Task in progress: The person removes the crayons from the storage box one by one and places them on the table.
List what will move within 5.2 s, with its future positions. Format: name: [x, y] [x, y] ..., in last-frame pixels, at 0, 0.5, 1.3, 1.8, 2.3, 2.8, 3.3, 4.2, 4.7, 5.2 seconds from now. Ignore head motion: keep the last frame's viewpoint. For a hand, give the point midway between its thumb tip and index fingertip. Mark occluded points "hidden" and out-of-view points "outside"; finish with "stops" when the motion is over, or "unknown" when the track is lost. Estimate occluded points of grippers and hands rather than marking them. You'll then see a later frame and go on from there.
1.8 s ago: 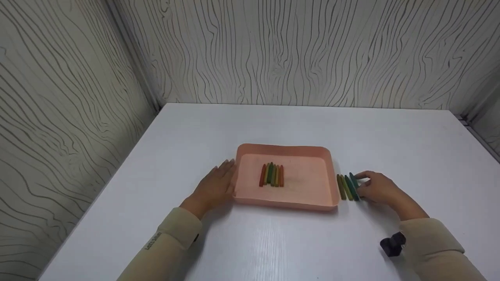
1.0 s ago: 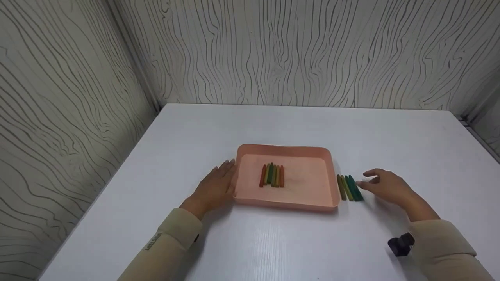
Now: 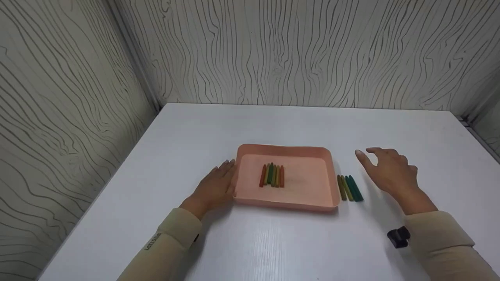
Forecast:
red crayon: [282, 176] [282, 176] [282, 176] [282, 176] [282, 176] [282, 176] [282, 173] [283, 171] [282, 164] [297, 162]
right hand: [368, 158] [344, 146] [305, 155] [294, 165] [290, 172] [291, 180] [289, 186] [289, 181] [289, 174] [302, 168]

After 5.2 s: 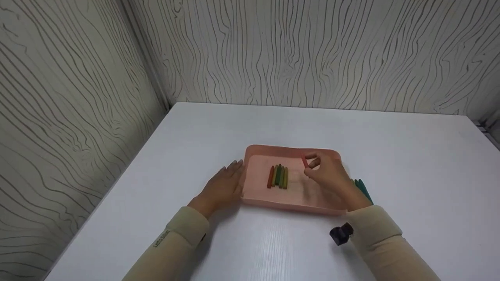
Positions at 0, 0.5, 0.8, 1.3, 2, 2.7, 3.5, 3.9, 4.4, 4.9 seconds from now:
red crayon: [305, 164] [332, 162] [351, 166] [369, 179] [371, 191] stops
right hand: [311, 170] [339, 170] [358, 175] [375, 188] [378, 199] [381, 194] [388, 170] [378, 156] [349, 148] [320, 154]

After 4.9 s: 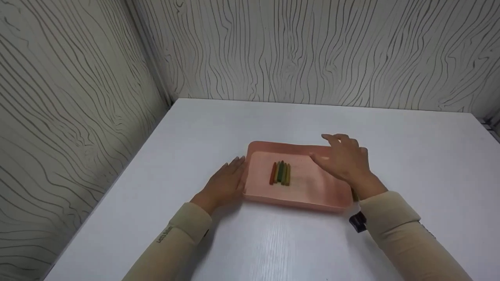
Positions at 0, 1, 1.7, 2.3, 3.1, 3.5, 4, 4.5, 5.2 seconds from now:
yellow crayon: [288, 175] [288, 175] [288, 175] [289, 174] [289, 170] [296, 164] [317, 157] [343, 161] [370, 173]
right hand: [323, 151] [299, 172] [294, 181] [297, 185] [294, 180] [301, 173] [324, 166] [349, 170] [375, 184]

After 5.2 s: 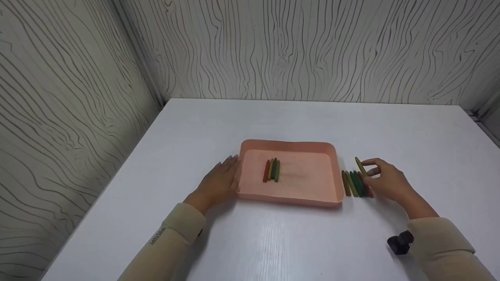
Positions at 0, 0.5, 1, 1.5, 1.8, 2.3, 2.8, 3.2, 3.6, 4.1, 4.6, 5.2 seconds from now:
yellow crayon: [362, 168] [370, 180] [370, 183] stops
right hand: [367, 178] [377, 190] [376, 190] [383, 183] [384, 175] [384, 159] [367, 140] [340, 135] [318, 141] [299, 154] [290, 163] [288, 174]

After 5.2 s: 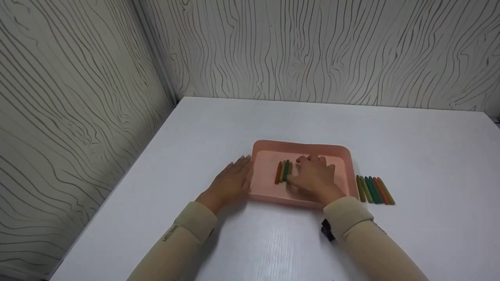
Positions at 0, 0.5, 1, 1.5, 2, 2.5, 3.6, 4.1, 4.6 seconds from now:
olive crayon: [290, 171] [290, 171] [289, 171] [287, 170] [293, 164] [307, 160] [372, 162] [389, 179] [392, 190]
right hand: [300, 176] [297, 180] [295, 183] [296, 182] [300, 177] [315, 171] [381, 176] [397, 192] [399, 199]

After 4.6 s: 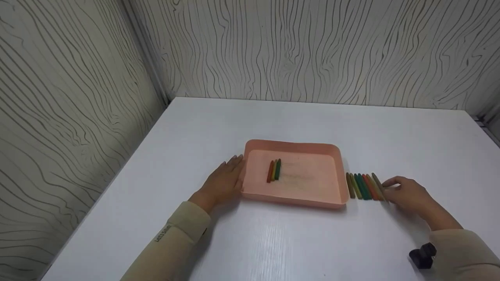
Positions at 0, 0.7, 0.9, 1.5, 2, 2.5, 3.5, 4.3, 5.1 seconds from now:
right hand: [386, 194] [390, 192] [393, 188] [400, 173] [394, 156] [360, 146] [300, 160] [287, 172] [285, 177]

